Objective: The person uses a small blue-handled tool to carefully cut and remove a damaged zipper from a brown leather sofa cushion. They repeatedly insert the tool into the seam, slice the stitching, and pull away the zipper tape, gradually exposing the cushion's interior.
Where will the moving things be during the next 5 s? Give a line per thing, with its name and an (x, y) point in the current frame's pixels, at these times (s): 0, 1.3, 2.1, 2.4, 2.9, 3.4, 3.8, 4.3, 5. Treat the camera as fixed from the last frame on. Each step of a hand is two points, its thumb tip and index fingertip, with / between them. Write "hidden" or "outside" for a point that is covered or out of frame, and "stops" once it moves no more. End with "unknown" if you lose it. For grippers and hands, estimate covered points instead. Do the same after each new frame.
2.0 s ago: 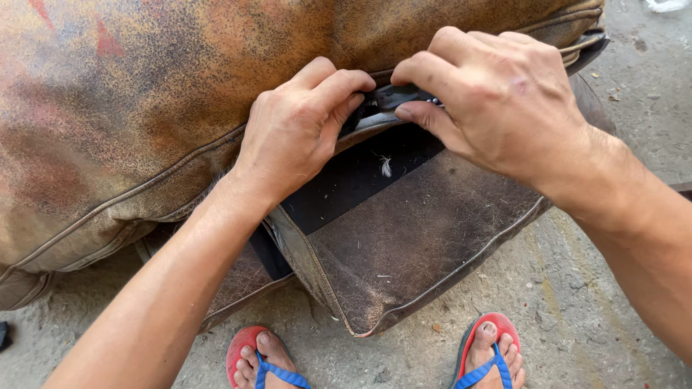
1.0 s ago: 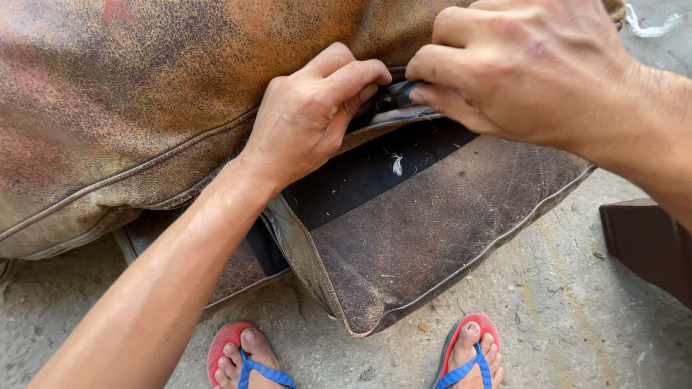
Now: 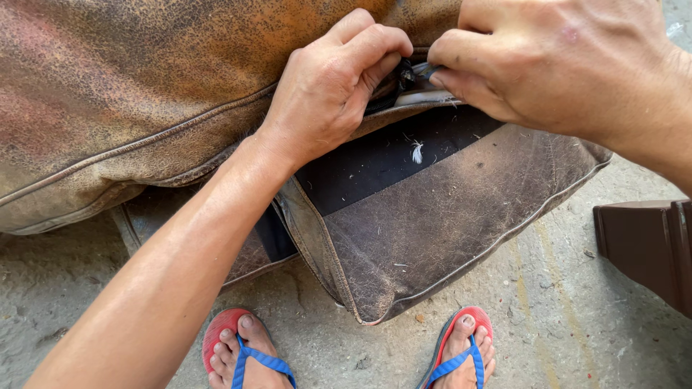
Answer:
small blue-handled thread snips: (426, 71) (452, 55) hidden hidden hidden (412, 69) (418, 67) (437, 59) (419, 77)
black zipper tape: (396, 80) (405, 73) hidden hidden (373, 89) (308, 165) (312, 148) (312, 149) (386, 96)
left hand: (397, 57)/(401, 50) (401, 55)/(404, 48) (360, 75)/(355, 69) (384, 94)/(351, 93) (377, 86)/(345, 105) (388, 83)/(369, 102) (401, 71)/(389, 98) (399, 66)/(385, 95) (375, 116)/(365, 136)
right hand: (446, 81)/(460, 63) (443, 72)/(475, 68) (415, 80)/(423, 77) (421, 80)/(425, 77) (421, 81)/(431, 77) (415, 71)/(444, 47) (428, 77)/(457, 75) (423, 78)/(452, 75) (420, 93)/(429, 78)

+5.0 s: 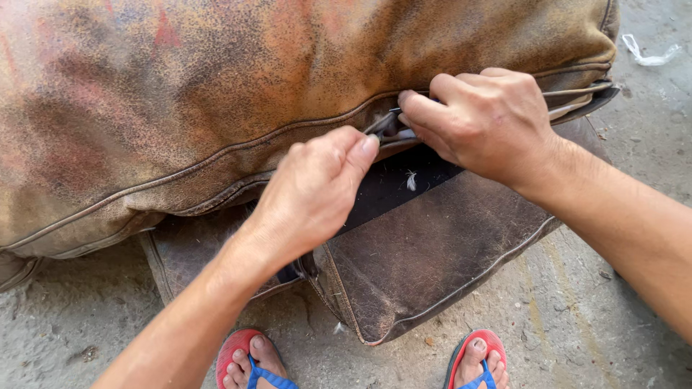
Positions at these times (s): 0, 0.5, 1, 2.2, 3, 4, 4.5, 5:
small blue-handled thread snips: (409, 108) (408, 124) (401, 123) (431, 136) (446, 164) (436, 161) (415, 160) (394, 159)
black zipper tape: (378, 125) (369, 135) (368, 133) (384, 185) (395, 184) (390, 183) (374, 181) (343, 186)
left hand: (368, 144)/(360, 162) (361, 130)/(362, 141) (361, 132)/(364, 141) (386, 215)/(376, 180) (405, 241)/(379, 182) (403, 241)/(377, 180) (382, 241)/(364, 182) (351, 243)/(334, 183)
right hand: (410, 122)/(418, 109) (400, 141)/(401, 119) (409, 131)/(400, 118) (408, 160)/(431, 121) (405, 164)/(417, 162) (397, 161)/(408, 160) (381, 161)/(386, 158) (372, 156)/(379, 154)

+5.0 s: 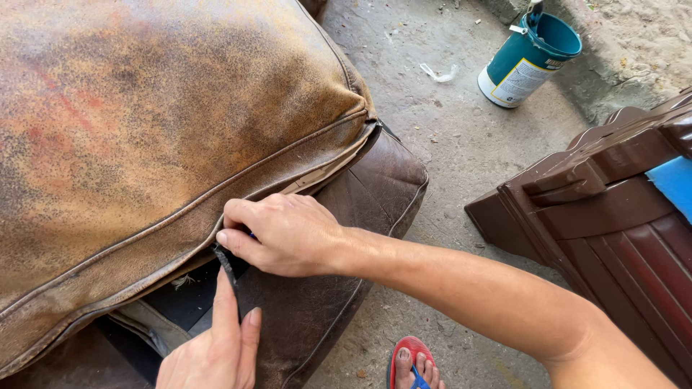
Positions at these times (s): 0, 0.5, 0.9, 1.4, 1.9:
small blue-handled thread snips: (247, 231) (278, 222) (303, 214) (283, 192) (274, 230)
black zipper tape: (226, 266) (234, 264) (194, 235) (200, 221) (190, 221)
left hand: (252, 316)/(216, 267) (228, 286)/(215, 285) (208, 214)/(207, 203) (233, 236)/(188, 172) (213, 212)/(221, 223)
right hand: (220, 239)/(234, 230) (266, 237)/(254, 230) (271, 245)/(265, 191) (251, 209)/(251, 202) (260, 235)/(262, 220)

